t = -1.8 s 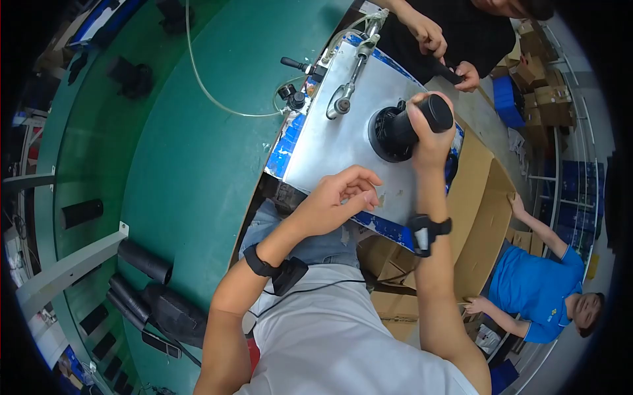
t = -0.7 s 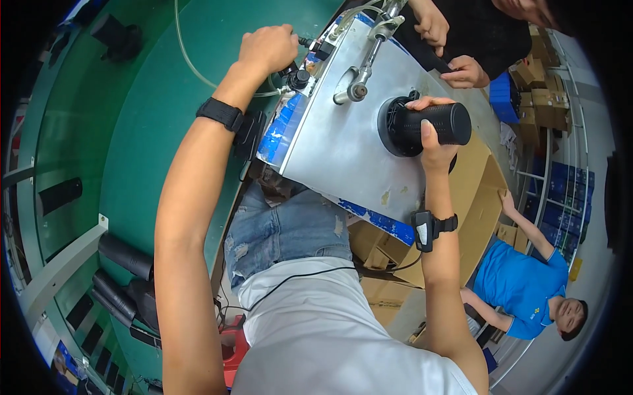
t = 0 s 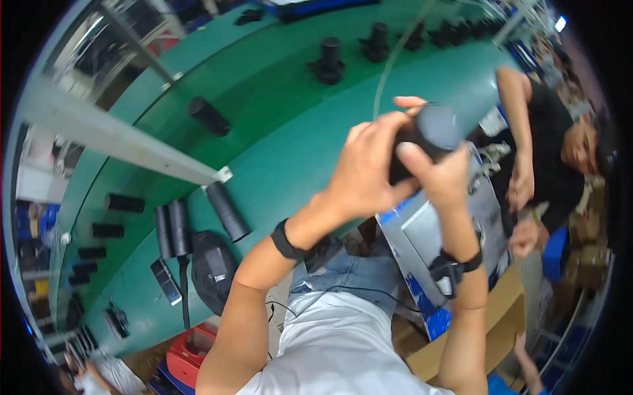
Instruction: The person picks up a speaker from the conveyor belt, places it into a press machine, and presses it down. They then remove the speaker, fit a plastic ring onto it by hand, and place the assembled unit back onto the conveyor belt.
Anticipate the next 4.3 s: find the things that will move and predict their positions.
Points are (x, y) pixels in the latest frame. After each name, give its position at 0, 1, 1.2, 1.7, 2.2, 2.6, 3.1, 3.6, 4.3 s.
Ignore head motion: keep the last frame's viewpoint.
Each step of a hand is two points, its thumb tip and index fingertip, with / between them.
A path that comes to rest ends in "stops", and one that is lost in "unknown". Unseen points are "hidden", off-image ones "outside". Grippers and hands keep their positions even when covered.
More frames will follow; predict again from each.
black cylindrical speaker: (423, 141) (299, 73) stops
black cylindrical speaker: (209, 117) (240, 127) (366, 239) (462, 277) (511, 268) (513, 274) (499, 237) (497, 235) (490, 237)
left hand: (411, 178)/(409, 112) (239, 103)/(229, 101) (370, 233)/(400, 180) (433, 279)/(444, 279) (430, 256)/(433, 248) (428, 248)/(430, 246) (427, 249)/(429, 247) (431, 252)/(432, 251) (428, 147)/(421, 140)
right hand: (400, 147)/(412, 105) (381, 277)/(382, 249) (385, 237)/(380, 199) (501, 281)/(486, 236) (523, 281)/(539, 263) (525, 287)/(542, 265) (498, 230)/(510, 220) (491, 228)/(499, 219) (491, 229)/(497, 225)

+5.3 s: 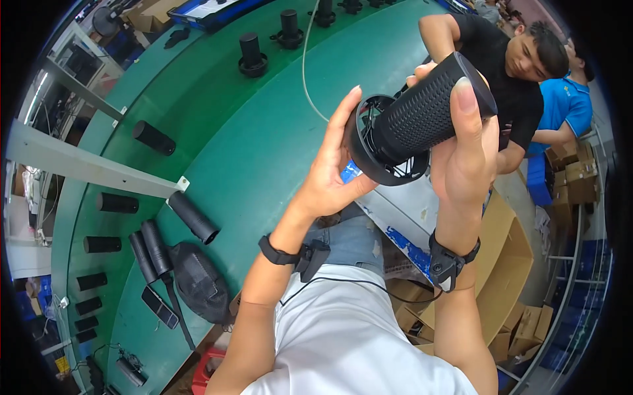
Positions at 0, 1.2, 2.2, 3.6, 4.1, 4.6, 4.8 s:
black cylindrical speaker: (425, 114) (419, 155) (426, 165) (354, 145) (374, 152) (375, 154) (363, 158)
left hand: (387, 184)/(349, 88) (373, 230)/(368, 129) (373, 229)/(359, 133) (301, 220)/(298, 143) (309, 207)/(322, 142) (316, 217)/(331, 144) (294, 219)/(338, 160)
right hand: (470, 86)/(441, 60) (424, 165)/(437, 75) (443, 202)/(446, 81) (345, 144)/(339, 57) (352, 157)/(371, 60) (375, 164)/(380, 65) (372, 177)/(371, 66)

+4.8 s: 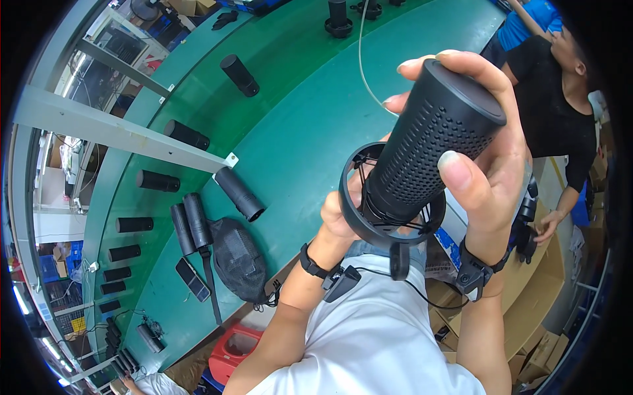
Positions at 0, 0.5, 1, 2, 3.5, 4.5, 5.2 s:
black cylindrical speaker: (427, 146) (345, 69) (294, 52) (326, 25) stops
black cylindrical speaker: (239, 75) (239, 75) (239, 75) (504, 194) (506, 161) (403, 110) (276, 56)
left hand: (353, 201)/(400, 147) (306, 132)/(293, 115) (313, 166)/(295, 148) (452, 219)/(456, 169) (439, 93)/(433, 81) (408, 146)/(387, 83) (245, 42)/(226, 41)
right hand: (451, 160)/(444, 51) (325, 63)/(331, 18) (286, 47)/(284, 26) (526, 214)/(530, 161) (502, 155)/(515, 151) (383, 99)/(394, 61) (409, 206)/(413, 177)

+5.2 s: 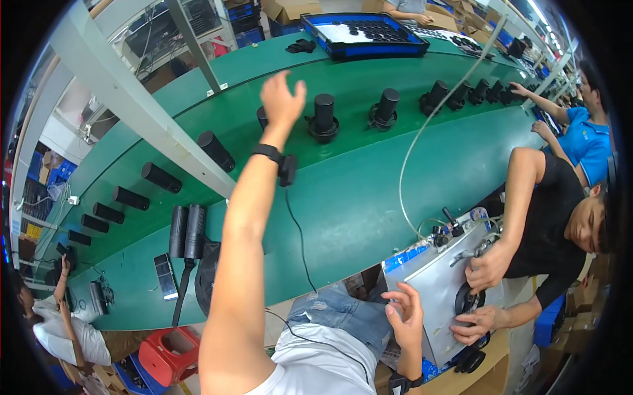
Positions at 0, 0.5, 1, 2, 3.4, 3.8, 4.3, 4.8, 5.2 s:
black cylindrical speaker: (264, 118) (363, 269) (477, 332) (497, 321) (482, 298) (482, 298) (483, 297) (432, 231) (312, 129)
left hand: (307, 91)/(290, 79) (360, 245)/(372, 222) (429, 339)/(441, 310) (439, 316)/(448, 300) (438, 310)/(440, 307) (462, 238)/(464, 231) (448, 220)/(444, 214) (424, 261)/(429, 215) (324, 128)/(303, 116)
right hand: (386, 309)/(399, 285) (389, 293)/(393, 273) (484, 342)/(489, 303) (503, 330)/(520, 317) (491, 290)/(502, 288) (490, 290)/(501, 287) (492, 290)/(501, 287) (430, 283)/(469, 244) (415, 298)/(429, 280)

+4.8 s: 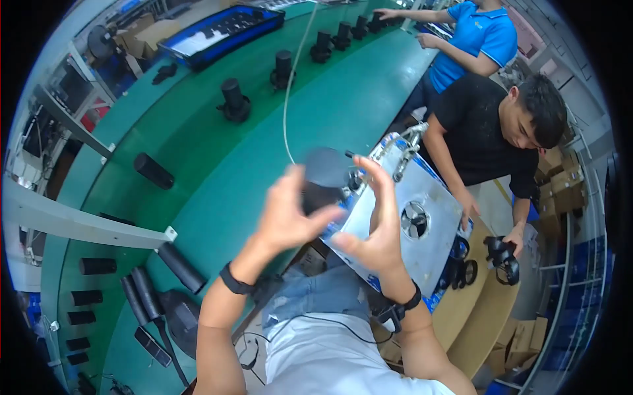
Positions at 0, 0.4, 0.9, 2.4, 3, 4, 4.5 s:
black cylindrical speaker: (322, 182) (186, 145) (236, 106) stops
black cylindrical speaker: (153, 171) (153, 171) (161, 179) (421, 280) (428, 282) (445, 220) (432, 213)
left hand: (332, 214)/(313, 168) (202, 139)/(181, 138) (159, 144)/(147, 142) (381, 271)/(395, 298) (399, 299)/(402, 285) (391, 266)/(392, 248) (383, 261)/(387, 250)
right hand: (337, 234)/(364, 174) (353, 250)/(358, 226) (372, 250)/(378, 227) (469, 289)/(458, 250) (473, 294)/(466, 260) (461, 217)/(470, 204) (434, 208)/(442, 194)

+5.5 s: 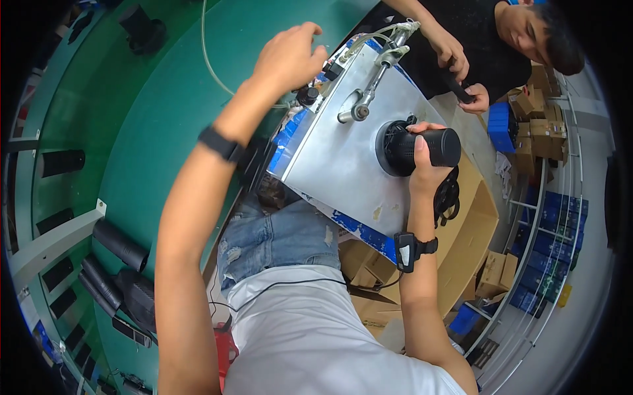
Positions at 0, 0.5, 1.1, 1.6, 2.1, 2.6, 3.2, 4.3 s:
black cylindrical speaker: (423, 148) (420, 144) (102, 94) (101, 81) stops
black cylindrical speaker: (62, 163) (62, 163) (62, 163) (62, 163) (227, 258) (397, 233) (463, 177) (482, 134)
black press lever handle: (318, 61) (301, 59) (310, 57) stops
left hand: (321, 48)/(317, 36) (304, 61)/(295, 46) (120, 85)/(96, 88) (63, 100)/(52, 108) (213, 228)/(212, 181) (347, 252)/(357, 227) (360, 205)/(360, 179) (384, 177)/(390, 161)
right hand: (418, 140)/(427, 127) (435, 137)/(444, 123) (286, 218)/(285, 162) (336, 220)/(341, 177) (283, 232)/(267, 189) (464, 236)/(433, 170) (480, 181)/(494, 164) (468, 135)/(496, 101)

